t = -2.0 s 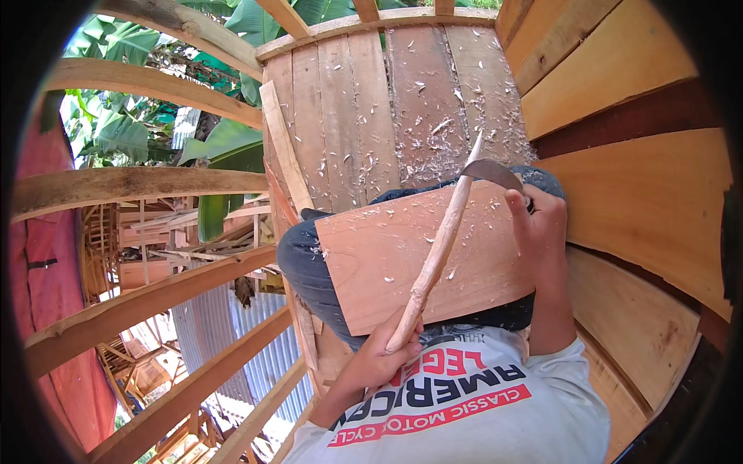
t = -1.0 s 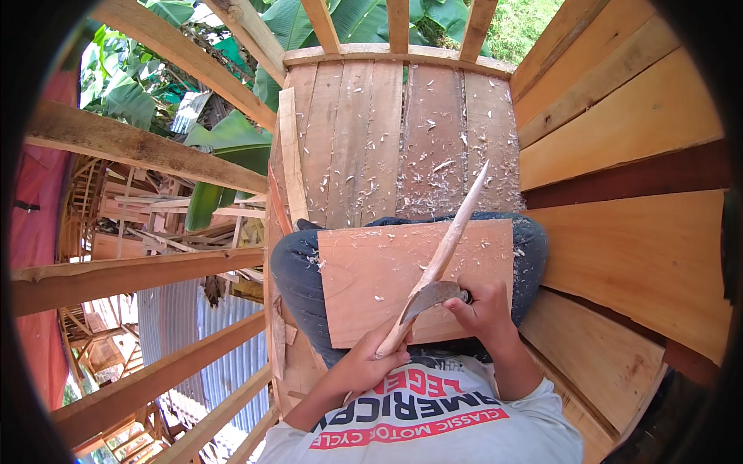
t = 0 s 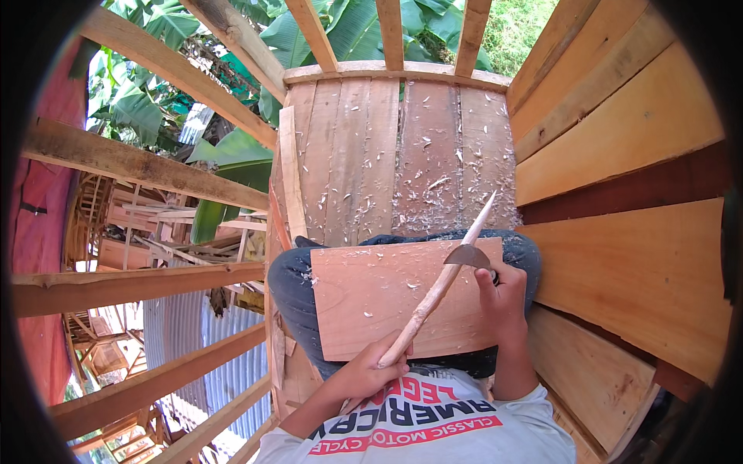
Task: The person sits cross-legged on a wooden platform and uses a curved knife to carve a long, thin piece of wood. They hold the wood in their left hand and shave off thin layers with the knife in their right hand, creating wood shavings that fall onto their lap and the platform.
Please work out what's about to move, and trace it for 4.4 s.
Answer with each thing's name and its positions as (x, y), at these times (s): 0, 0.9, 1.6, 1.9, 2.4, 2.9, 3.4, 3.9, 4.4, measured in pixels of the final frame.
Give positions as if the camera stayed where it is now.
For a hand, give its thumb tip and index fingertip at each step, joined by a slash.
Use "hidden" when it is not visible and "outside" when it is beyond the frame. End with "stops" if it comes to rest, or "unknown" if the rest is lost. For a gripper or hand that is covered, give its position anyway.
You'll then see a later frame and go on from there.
long pointed wooden stick: (435, 293) (430, 290) (432, 284) (435, 271) (438, 286) (426, 275) (436, 281) (427, 272) (433, 284)
curved carving knife: (475, 258) (479, 249) (461, 260) (430, 300) (468, 263) (425, 297) (462, 266) (451, 291) (455, 285)
left hand: (406, 369)/(409, 355) (396, 374)/(401, 360) (401, 368)/(404, 351) (407, 357)/(409, 339) (409, 366)/(413, 347) (402, 363)/(405, 345) (405, 362)/(410, 345) (401, 359)/(404, 341) (404, 373)/(410, 352)
right hand: (467, 271)/(480, 276) (470, 263)/(483, 275) (450, 273)/(469, 277) (422, 312)/(447, 306) (457, 276)/(478, 277) (419, 306)/(455, 298) (454, 277)/(478, 285) (442, 303)/(464, 304) (447, 298)/(471, 295)

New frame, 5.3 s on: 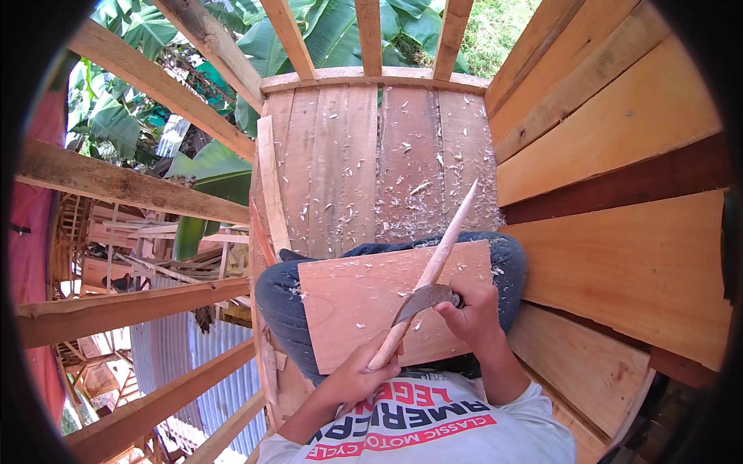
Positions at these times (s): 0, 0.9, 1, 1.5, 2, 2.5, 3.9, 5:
long pointed wooden stick: (426, 284) (428, 298) (430, 298) (427, 294) (430, 294) (429, 294) (423, 293) (429, 304)
curved carving knife: (432, 295) (425, 330) (428, 325) (429, 323) (444, 299) (431, 318) (430, 309) (477, 259)
left hand: (399, 369)/(402, 353) (401, 377)/(399, 365) (401, 377)/(400, 366) (396, 378)/(403, 358) (401, 371)/(402, 358) (403, 375)/(403, 361) (397, 380)/(404, 356) (401, 388)/(403, 371)
right hand: (428, 304)/(450, 300) (415, 340)/(443, 326) (420, 336)/(448, 323) (416, 334)/(439, 325) (435, 311)/(456, 306) (420, 333)/(462, 309) (422, 322)/(452, 309) (468, 274)/(485, 280)

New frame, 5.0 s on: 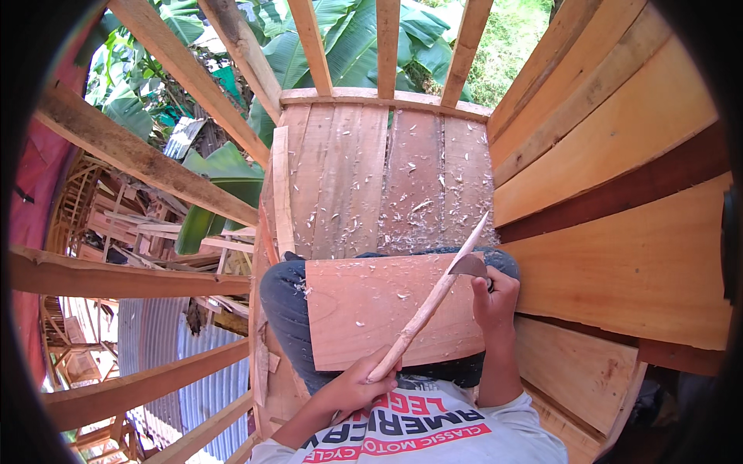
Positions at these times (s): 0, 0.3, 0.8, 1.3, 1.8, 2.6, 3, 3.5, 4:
curved carving knife: (474, 266) (420, 319) (426, 310) (421, 325) (425, 320) (416, 326) (496, 253) (497, 257) (462, 276)
right hand: (465, 277)/(481, 288) (414, 329)/(437, 324) (418, 317)/(443, 310) (423, 331)/(441, 320) (423, 326)/(443, 322) (409, 335)/(438, 325) (484, 270)/(492, 282) (484, 271)/(492, 287) (451, 289)/(467, 297)

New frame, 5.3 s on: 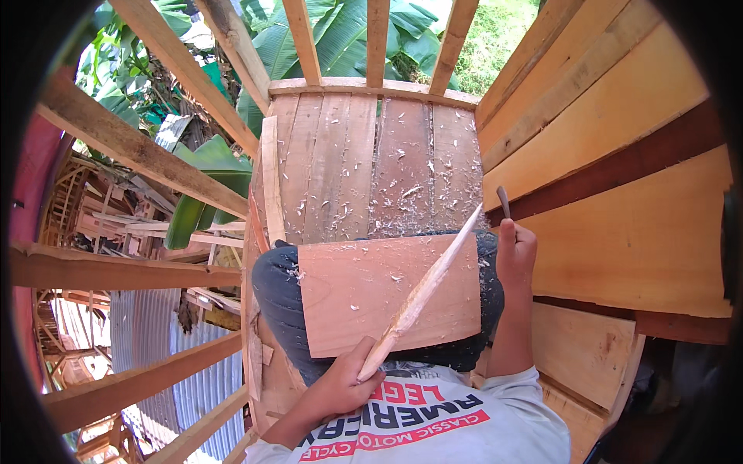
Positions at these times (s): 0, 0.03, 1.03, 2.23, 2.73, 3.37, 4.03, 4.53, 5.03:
long pointed wooden stick: (418, 299) (404, 291) (396, 286) (372, 275) (375, 287) (398, 306) (388, 292) (385, 286) (375, 272)
curved carving knife: (504, 204) (492, 224) (486, 191) (454, 234) (460, 204) (470, 187) (477, 192) (432, 241) (403, 288)
left hand: (378, 370)/(376, 355) (376, 368)/(372, 351) (364, 365)/(356, 341) (357, 347)/(344, 328) (356, 356)/(340, 338) (369, 372)/(354, 352) (368, 360)/(345, 343) (373, 346)/(356, 322) (363, 334)/(357, 315)
right hand: (484, 231)/(490, 252) (474, 241)/(485, 258) (466, 215)/(484, 229) (445, 246)/(467, 258) (452, 225)/(473, 242) (466, 203)/(483, 226) (468, 213)/(480, 237) (396, 278)/(393, 286) (400, 300)/(438, 293)

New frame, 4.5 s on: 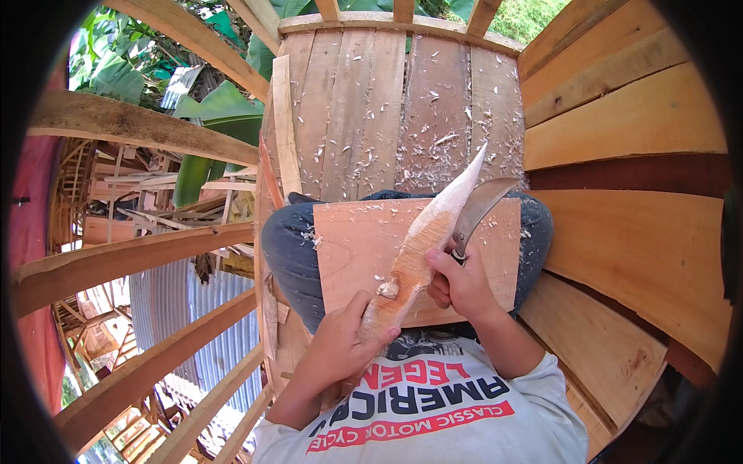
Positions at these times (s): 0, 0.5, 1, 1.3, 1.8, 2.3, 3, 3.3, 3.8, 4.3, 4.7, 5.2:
long pointed wooden stick: (414, 258) (404, 242) (395, 244) (388, 254) (412, 255) (406, 244) (400, 239) (405, 236) (424, 269) (399, 257) (428, 242) (440, 259)
curved carving knife: (474, 211) (435, 259) (439, 244) (572, 165) (424, 273) (433, 254) (415, 257) (409, 258) (531, 169) (512, 181) (488, 181) (557, 141)
left hand: (398, 328)/(380, 296) (388, 315)/(381, 290) (387, 321)/(377, 294) (375, 324)/(375, 305) (391, 336)/(396, 339) (389, 332)/(392, 335) (386, 325)/(390, 327) (392, 325)/(395, 324) (401, 342)/(401, 336) (389, 341)/(387, 336) (392, 330)/(386, 312) (395, 343)/(391, 330)
right hand: (430, 254)/(424, 261) (432, 276)/(473, 267) (439, 248)/(490, 239) (557, 179)/(559, 207) (426, 289)/(467, 275) (430, 268)/(481, 256) (416, 270)/(444, 271) (416, 274)/(442, 265) (517, 191)/(519, 212) (498, 206)/(502, 220) (493, 203)/(502, 216) (545, 189)/(548, 202)

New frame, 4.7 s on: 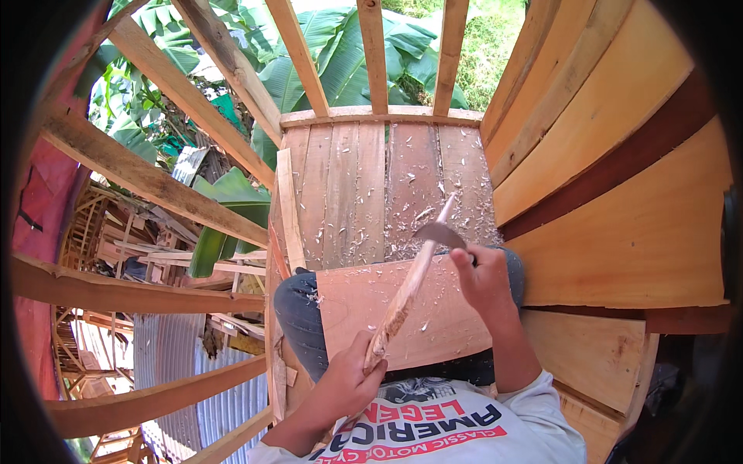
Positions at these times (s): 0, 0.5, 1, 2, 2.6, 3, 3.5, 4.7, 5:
long pointed wooden stick: (407, 290) (415, 298) (430, 314) (433, 292) (432, 278) (418, 271) (400, 270) (411, 297) (405, 283)
curved carving knife: (447, 235) (484, 190) (506, 208) (537, 193) (472, 262) (480, 246) (450, 271) (462, 188) (470, 224)
left hand: (385, 363)/(378, 349) (387, 372)/(383, 361) (392, 385)/(389, 374) (406, 373)/(405, 363) (414, 360)/(411, 351) (400, 352)/(396, 342) (387, 359)/(380, 353) (380, 369)/(374, 358) (383, 365)/(380, 357)
right hand: (450, 250)/(465, 262) (477, 227)/(493, 239) (486, 253)/(499, 270) (525, 229)/(529, 248) (501, 257)/(506, 269) (498, 253)/(507, 268) (459, 277)/(474, 279) (452, 211)/(468, 231) (468, 240)/(478, 260)

